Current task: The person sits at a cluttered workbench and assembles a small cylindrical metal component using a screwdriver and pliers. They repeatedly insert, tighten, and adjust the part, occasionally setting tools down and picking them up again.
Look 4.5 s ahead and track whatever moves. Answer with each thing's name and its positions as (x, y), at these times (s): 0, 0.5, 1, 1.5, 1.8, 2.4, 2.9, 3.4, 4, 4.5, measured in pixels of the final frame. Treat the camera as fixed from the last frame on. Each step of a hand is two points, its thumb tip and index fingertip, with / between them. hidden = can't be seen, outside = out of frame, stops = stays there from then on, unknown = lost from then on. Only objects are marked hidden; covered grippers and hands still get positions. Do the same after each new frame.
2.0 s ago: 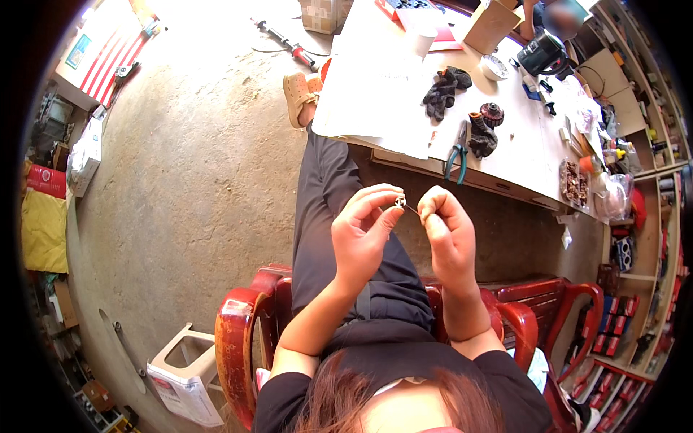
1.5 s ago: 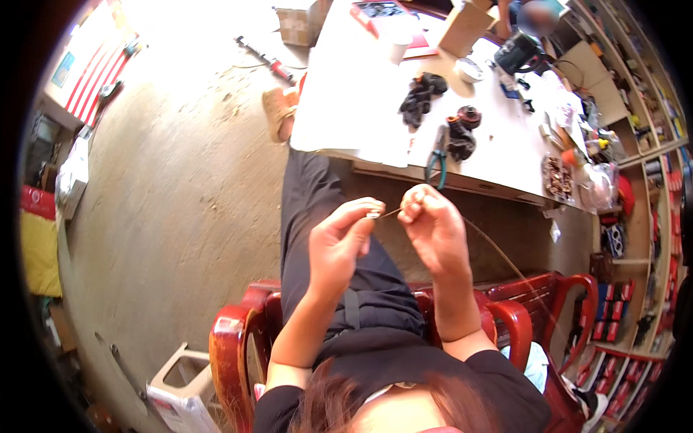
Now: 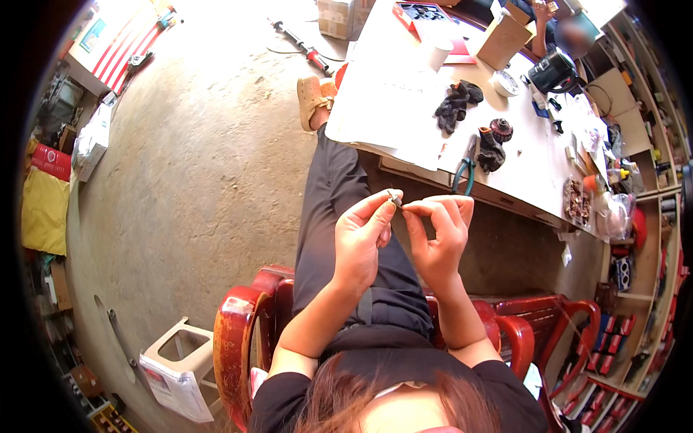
small cylindrical metal motor rotor: (395, 200) (412, 210) (396, 201) (390, 203) (390, 202) (395, 204) (408, 214) (398, 204) stops
thin copper wire: (407, 208) (419, 203) (466, 251) (425, 212) (414, 209) (405, 213) (487, 213) (402, 220) (402, 221) (428, 207)
left hand: (390, 203)/(396, 193) (409, 217)/(411, 205) (392, 203)/(397, 193) (384, 203)/(398, 196) (385, 204)/(394, 193) (391, 205)/(399, 196) (404, 219)/(406, 207) (394, 207)/(394, 194) (387, 201)/(396, 193) (391, 207)/(407, 201)
right hand: (408, 213)/(412, 211) (423, 204)/(427, 204) (412, 226)/(414, 224) (433, 216)/(436, 215) (471, 204)/(476, 195) (408, 217)/(412, 213) (426, 198)/(431, 196) (407, 225)/(409, 222) (408, 227)/(413, 224) (435, 207)/(440, 209)

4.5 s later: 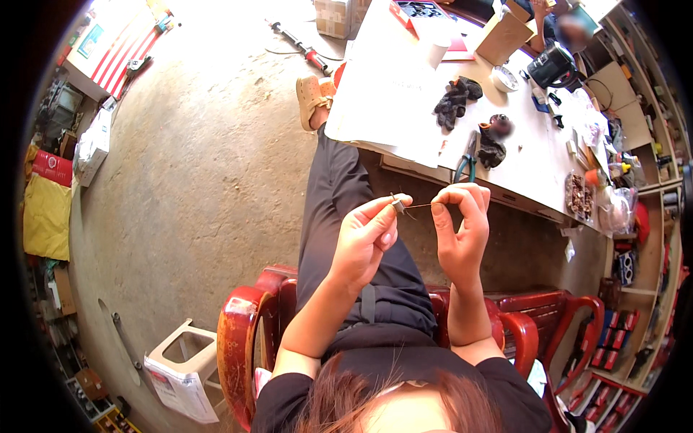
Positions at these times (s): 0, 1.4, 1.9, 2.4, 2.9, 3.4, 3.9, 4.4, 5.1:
small cylindrical metal motor rotor: (397, 205) (392, 199) (407, 205) (411, 211) (386, 194) (407, 212) (386, 189) (392, 192) (392, 193)
thin copper wire: (429, 205) (402, 204) (413, 195) (422, 194) (391, 223) (430, 188) (420, 212) (409, 206) (408, 188)
left hand: (393, 205)/(408, 198) (387, 201)/(399, 194) (404, 214)/(404, 203) (406, 217)/(409, 206) (381, 199)/(385, 187) (403, 216)/(407, 205) (380, 193)/(388, 184) (390, 197)/(390, 184) (388, 198)/(391, 187)
right hand: (436, 204)/(442, 206) (407, 207)/(411, 205) (417, 196)/(422, 195) (429, 192)/(433, 193) (398, 232)/(402, 230) (441, 181)/(445, 182) (434, 220)/(438, 220) (428, 209)/(432, 190) (404, 212)/(409, 209)

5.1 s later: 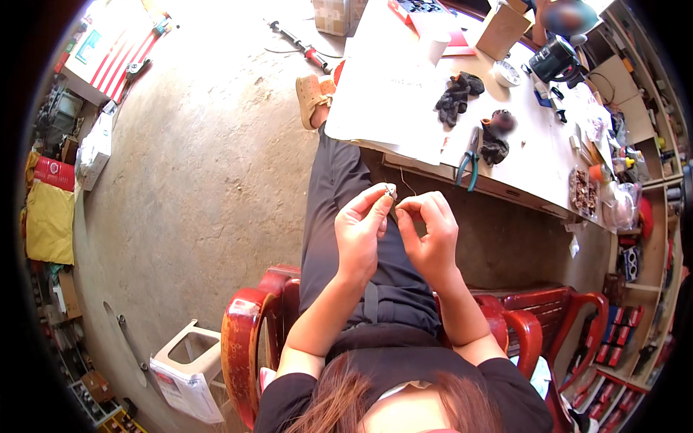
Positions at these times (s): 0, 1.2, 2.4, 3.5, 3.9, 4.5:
small cylindrical metal motor rotor: (391, 193) (392, 197) (405, 236) hidden hidden hidden
thin copper wire: (407, 187) (429, 190) (423, 197) (489, 240) (404, 217) (480, 302)
left hand: (387, 198)/(390, 187) (385, 203)/(390, 193) (341, 202)/(345, 190) (389, 227)/(393, 221) (386, 217)/(390, 211) (385, 212)/(389, 206)
right hand: (403, 212)/(408, 209) (428, 198)/(432, 198) (415, 221)/(421, 219) (431, 206)/(428, 201) (424, 216)/(409, 213) (407, 236)/(408, 235)

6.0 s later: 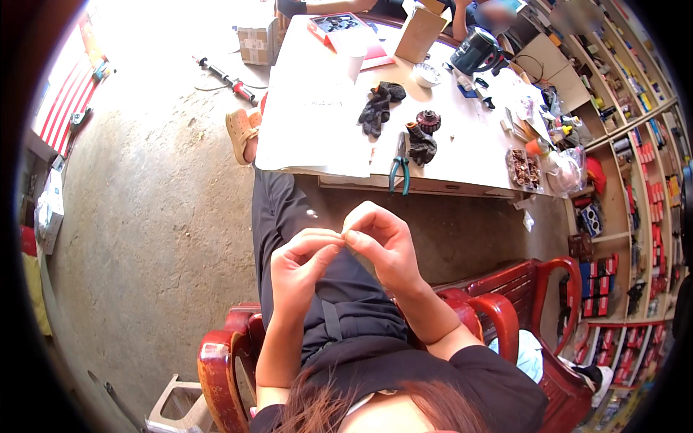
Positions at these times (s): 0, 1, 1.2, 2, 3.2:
thin copper wire: (343, 235) (360, 232) (358, 244) (354, 227) (354, 221)
left hand: (335, 247)/(339, 243) (341, 251)/(345, 248) (340, 249)/(345, 248) (336, 234)/(347, 231) (343, 234)/(352, 228)
right hand: (349, 237)/(350, 235) (368, 215)/(363, 210) (364, 217)/(357, 210) (363, 216)/(361, 217) (363, 218)/(362, 214)

